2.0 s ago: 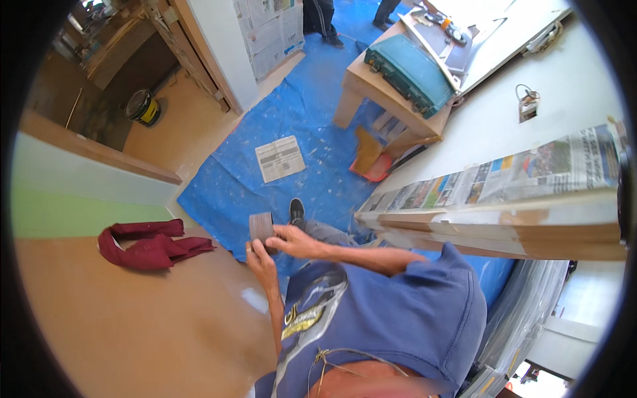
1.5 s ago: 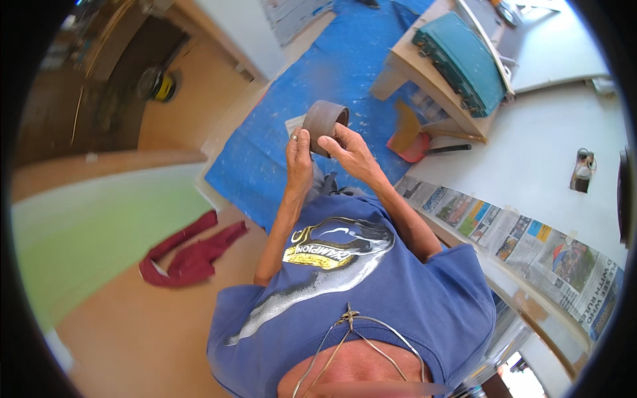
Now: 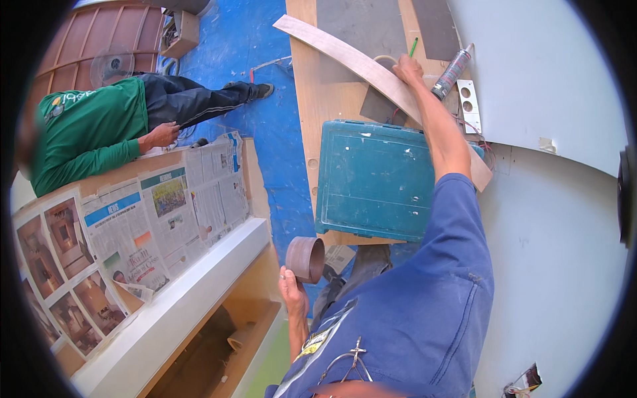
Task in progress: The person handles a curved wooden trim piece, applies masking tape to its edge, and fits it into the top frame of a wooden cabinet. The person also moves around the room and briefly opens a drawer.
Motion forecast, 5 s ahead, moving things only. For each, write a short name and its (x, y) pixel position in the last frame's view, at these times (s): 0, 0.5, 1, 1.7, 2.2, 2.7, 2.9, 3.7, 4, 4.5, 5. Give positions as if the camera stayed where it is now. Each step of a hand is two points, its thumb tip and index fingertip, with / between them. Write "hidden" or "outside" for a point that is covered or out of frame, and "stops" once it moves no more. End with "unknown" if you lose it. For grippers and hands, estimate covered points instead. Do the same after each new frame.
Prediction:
coiled roll of brown veneer edging: (305, 260) (317, 222) (346, 281) (336, 349) (346, 380) (349, 378) (346, 378) (358, 375) (357, 373) (360, 375) (362, 376)
roll of masking tape: (387, 66) (458, 136) (366, 308) (305, 354) (318, 382) (325, 391) (325, 390) (328, 380) (335, 381) (345, 378) (346, 378)
left hand: (285, 272)/(292, 262) (294, 228)/(303, 225) (329, 278)/(332, 282) (330, 343)/(326, 342) (343, 377)/(336, 373) (347, 377)/(342, 373) (344, 376)/(338, 371) (354, 375)/(353, 369) (353, 373)/(350, 368) (351, 376)/(348, 374) (353, 377)/(349, 373)
right hand: (397, 65)/(402, 63) (458, 145)/(462, 138) (370, 307)/(380, 307) (307, 365)/(313, 362) (324, 386)/(328, 383) (334, 392)/(337, 394) (334, 393)/(337, 395) (330, 382)/(333, 378) (339, 383)/(341, 379) (347, 377)/(348, 375) (349, 378)/(350, 376)

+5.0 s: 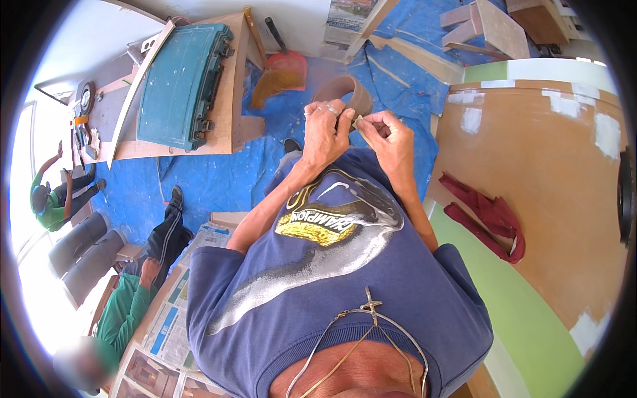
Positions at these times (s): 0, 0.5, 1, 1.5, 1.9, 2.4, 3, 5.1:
coiled roll of brown veneer edging: (344, 98) (346, 100) (348, 102) (353, 109) (339, 113) (327, 103) (340, 100) (339, 144)
roll of masking tape: (368, 130) (365, 130) (363, 131) (372, 140) (363, 152) (360, 147) (365, 154) (338, 181)
left hand: (348, 113)/(342, 119) (347, 113)/(340, 118) (343, 118)/(337, 109) (352, 131)/(344, 120) (334, 124)/(326, 120) (325, 106)/(322, 106) (336, 103)/(327, 106) (343, 151)/(341, 142)
right hand: (360, 123)/(365, 123) (356, 121)/(358, 124) (358, 126)/(357, 124) (365, 137)/(363, 126) (354, 150)/(353, 133) (352, 142)/(348, 128) (353, 146)/(356, 140) (336, 178)/(343, 178)

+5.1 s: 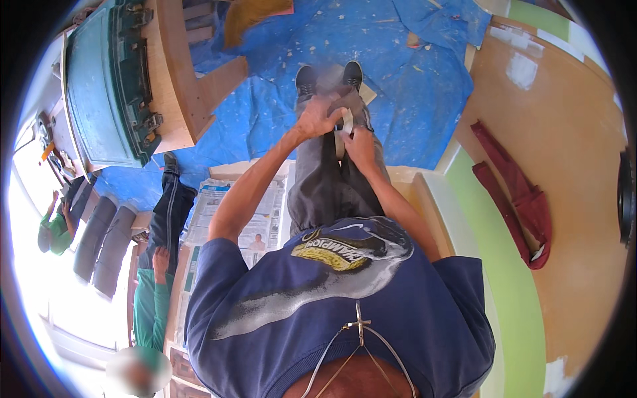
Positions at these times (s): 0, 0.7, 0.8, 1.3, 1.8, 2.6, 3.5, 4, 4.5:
coiled roll of brown veneer edging: (339, 102) (288, 76) (271, 76) (199, 150) (158, 153) (536, 156) (609, 132) hidden hidden
roll of masking tape: (341, 145) (341, 135) (340, 126) (210, 73) (98, 98) (98, 98) (98, 98) (98, 98) hidden
left hand: (345, 114)/(342, 97) (284, 86)/(281, 83) (268, 90)/(265, 87) (198, 161)/(201, 152) (161, 165)/(162, 153) (532, 188)/(527, 162) (601, 151)/(608, 143) unknown
right hand: (339, 139)/(349, 137) (335, 136)/(345, 105) (336, 136)/(344, 108) (226, 70)/(227, 47) (154, 118)/(159, 98) (520, 159)/(524, 141) (597, 150)/(600, 137) unknown

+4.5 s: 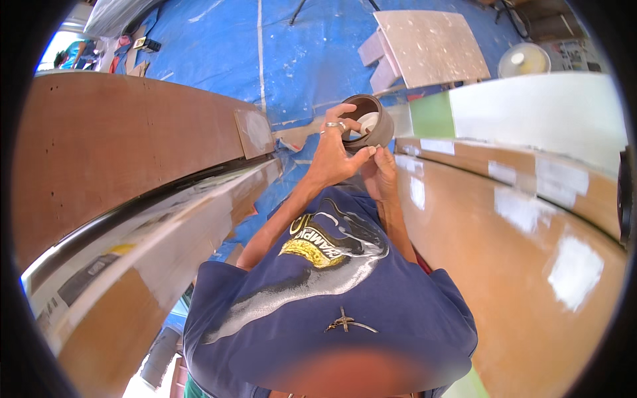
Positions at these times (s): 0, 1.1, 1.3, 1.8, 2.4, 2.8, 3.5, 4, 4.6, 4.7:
coiled roll of brown veneer edging: (365, 123) outside outside outside outside outside outside outside (88, 38) (80, 50)
left hand: (370, 148)/(353, 109) outside outside outside outside outside outside outside (92, 41)/(94, 42) (85, 52)/(87, 53)
right hand: (381, 149)/(370, 138) outside outside outside outside outside outside outside (94, 31)/(96, 38) (93, 35)/(95, 41)

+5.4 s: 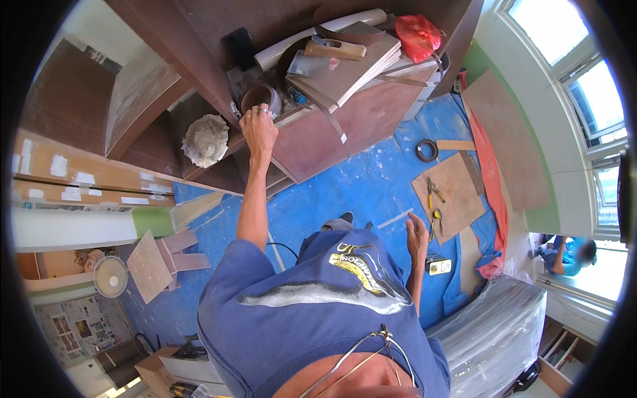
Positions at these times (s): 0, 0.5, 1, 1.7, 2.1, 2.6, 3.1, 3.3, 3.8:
curved brown veneer trim strip: (336, 22) (336, 22) (336, 22) (336, 22) (336, 22) (336, 34) (510, 108) (543, 182) (566, 257)
left hand: (269, 113)/(266, 108) (343, 142)/(343, 126) (435, 230)/(453, 219) (408, 97)/(406, 85) (402, 83)/(403, 75) (347, 30)/(348, 31) (494, 112)/(495, 108) (532, 192)/(536, 191) (551, 234)/(557, 235)
right hand: (408, 221)/(409, 215) (392, 206)/(394, 200) (442, 217)/(437, 189) (519, 184)/(511, 173) (478, 148)/(470, 141) (436, 129)/(435, 124) (488, 158)/(494, 151) (510, 183)/(515, 179) (558, 244)/(558, 241)

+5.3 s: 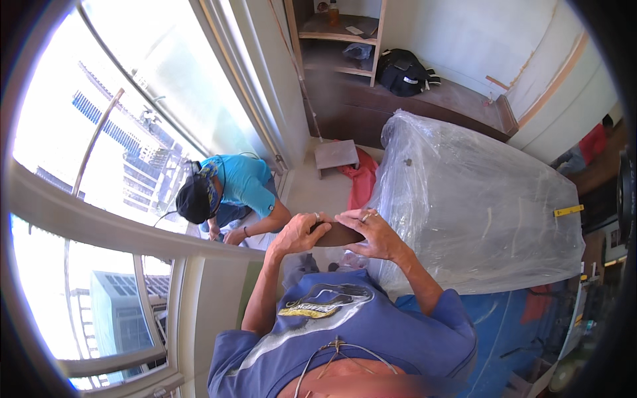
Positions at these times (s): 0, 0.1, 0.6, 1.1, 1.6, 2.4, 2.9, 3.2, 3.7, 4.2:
curved brown veneer trim strip: (336, 234) (337, 206) (316, 69) (326, 9) outside hidden hidden hidden hidden hidden
left hand: (327, 227)/(329, 225) (331, 204)/(332, 204) (314, 84)/(314, 74) (326, 15)/(328, 12) outside unknown
right hand: (348, 250)/(339, 217) (351, 229)/(342, 196) (339, 102)/(340, 77) (352, 39)/(361, 22) outside unknown

